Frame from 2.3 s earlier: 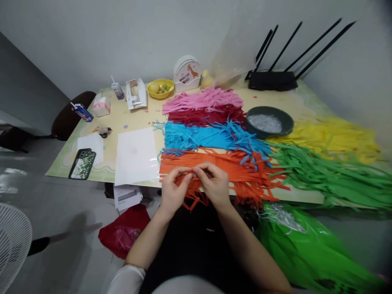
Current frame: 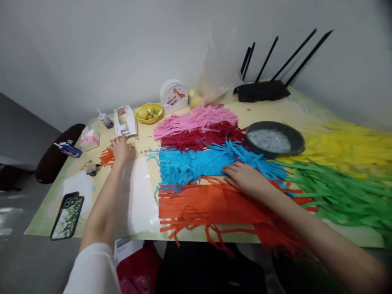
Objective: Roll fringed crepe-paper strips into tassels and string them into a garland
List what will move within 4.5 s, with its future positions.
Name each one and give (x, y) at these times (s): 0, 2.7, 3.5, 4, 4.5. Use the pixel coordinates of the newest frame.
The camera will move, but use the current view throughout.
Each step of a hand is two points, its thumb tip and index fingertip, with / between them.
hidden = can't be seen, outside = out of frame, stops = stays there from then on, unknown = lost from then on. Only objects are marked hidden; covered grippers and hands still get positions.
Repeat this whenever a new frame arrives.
blue fringed crepe-paper strip: (211, 163) (245, 143) (250, 140) (241, 137) (294, 77)
left hand: (132, 143)/(131, 138) (257, 109)/(260, 109) (207, 171)/(197, 159) stops
right hand: (223, 176)/(220, 173) (187, 165)/(188, 158) (254, 127)/(251, 126) (250, 130)/(258, 135) (326, 63)/(321, 62)

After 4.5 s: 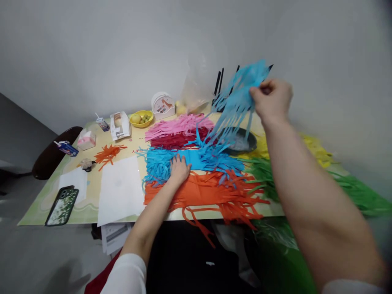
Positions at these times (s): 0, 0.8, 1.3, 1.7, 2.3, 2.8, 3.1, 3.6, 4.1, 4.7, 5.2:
blue fringed crepe-paper strip: (240, 96) (182, 191) (168, 200) (190, 211) (176, 210) (175, 199) (175, 205) (173, 206) (183, 207) (174, 200) (180, 203)
left hand: (190, 164)/(183, 156) (168, 195)/(166, 195) (161, 211)/(157, 197) (193, 223)/(189, 213) (170, 215)/(167, 211) (163, 201)/(162, 200) (154, 203)/(161, 198) (146, 212)/(153, 215) (169, 203)/(167, 207) (162, 207)/(163, 190) (161, 199)/(154, 207)
right hand: (252, 89)/(252, 88) (185, 181)/(179, 177) (185, 199)/(184, 199) (204, 225)/(200, 224) (184, 211)/(187, 211) (187, 199)/(190, 198) (199, 201)/(186, 202) (210, 204)/(195, 214) (193, 223)/(175, 203) (190, 197)/(188, 197) (203, 204)/(206, 200)

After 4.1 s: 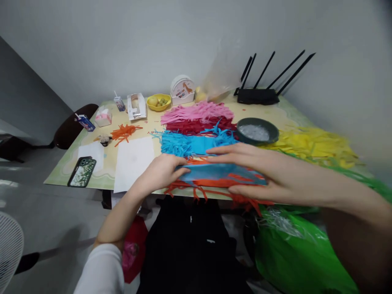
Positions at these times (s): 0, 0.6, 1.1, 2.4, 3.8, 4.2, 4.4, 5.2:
blue fringed crepe-paper strip: (207, 172) (195, 170) (202, 172) (196, 172) (195, 173) stops
left hand: (191, 171)/(187, 175) (183, 174)/(184, 161) (184, 166)/(175, 174) (184, 171)/(177, 176) (181, 173)/(176, 174) (175, 173)/(176, 176) (177, 173)/(173, 176) (178, 174)/(181, 175)
right hand: (221, 182)/(202, 166) (212, 168)/(209, 169) (225, 173)/(227, 173) (209, 171)/(210, 175) (212, 171)/(213, 173) (214, 173)/(208, 175) (214, 175)/(207, 179) (209, 174)/(204, 174)

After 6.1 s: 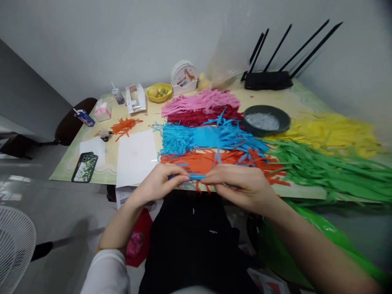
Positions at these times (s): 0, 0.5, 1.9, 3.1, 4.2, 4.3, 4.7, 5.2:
blue fringed crepe-paper strip: (195, 176) (190, 179) (181, 178) (201, 177) (186, 187) (182, 189) (169, 183) (165, 186)
left hand: (189, 178)/(190, 184) (181, 177)/(188, 174) (175, 159)/(178, 161) (201, 161)/(200, 168) (184, 169)/(186, 174) (180, 170)/(183, 175) (170, 172)/(172, 174) (170, 176)/(173, 178)
right hand: (215, 182)/(201, 187) (189, 184)/(191, 186) (223, 147)/(218, 147) (247, 121)/(249, 122) (196, 161)/(192, 158) (191, 163)/(187, 163) (176, 171)/(176, 174) (173, 172)/(172, 174)

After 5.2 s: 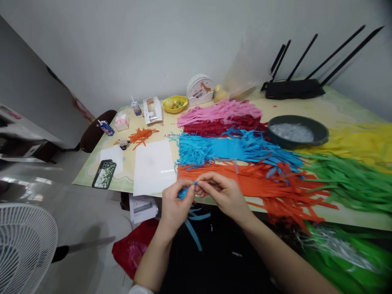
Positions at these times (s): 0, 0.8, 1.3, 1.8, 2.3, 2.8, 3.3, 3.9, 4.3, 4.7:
blue fringed crepe-paper strip: (189, 198) (192, 196) (196, 201) (200, 200) (202, 202) (197, 198) (197, 197) (199, 200) (198, 194) (123, 145)
left hand: (194, 187)/(197, 189) (195, 186)/(197, 189) (199, 187)/(199, 191) (204, 186)/(198, 188) (201, 183)/(197, 185) (201, 185)/(200, 182) (200, 185)/(198, 185) (205, 189)/(202, 186) (201, 187)/(196, 188) (126, 141)/(126, 138)
right hand: (198, 184)/(196, 185) (196, 185)/(197, 185) (197, 189)/(198, 188) (205, 184)/(204, 183) (205, 179)/(206, 182) (205, 182)/(203, 184) (204, 182)/(202, 183) (204, 185)/(206, 189) (211, 176)/(213, 181) (207, 178)/(202, 177)

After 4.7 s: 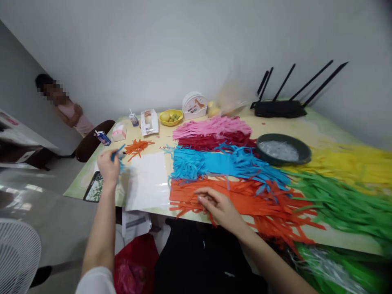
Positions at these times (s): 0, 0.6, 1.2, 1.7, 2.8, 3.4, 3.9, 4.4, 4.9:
blue fringed crepe-paper strip: (119, 157) (135, 148) stops
dark red fringed crepe-paper strip: (213, 141) (213, 141) (213, 141) (213, 141) (221, 136) (180, 121) (181, 145) (195, 176) (200, 187)
left hand: (122, 155)/(122, 151) (213, 146)/(215, 145) (202, 145)/(202, 147) (217, 143)/(215, 143) (216, 132)/(216, 131) (157, 98)/(153, 99) (168, 150)/(171, 150) (183, 177)/(185, 180) (173, 190)/(183, 190)
right hand: (198, 197)/(194, 195) (221, 147)/(217, 143) (225, 146)/(223, 148) (223, 147)/(225, 144) (213, 148)/(213, 144) (212, 138)/(213, 136) (199, 156)/(197, 144) (219, 181)/(204, 176) (242, 196)/(215, 193)

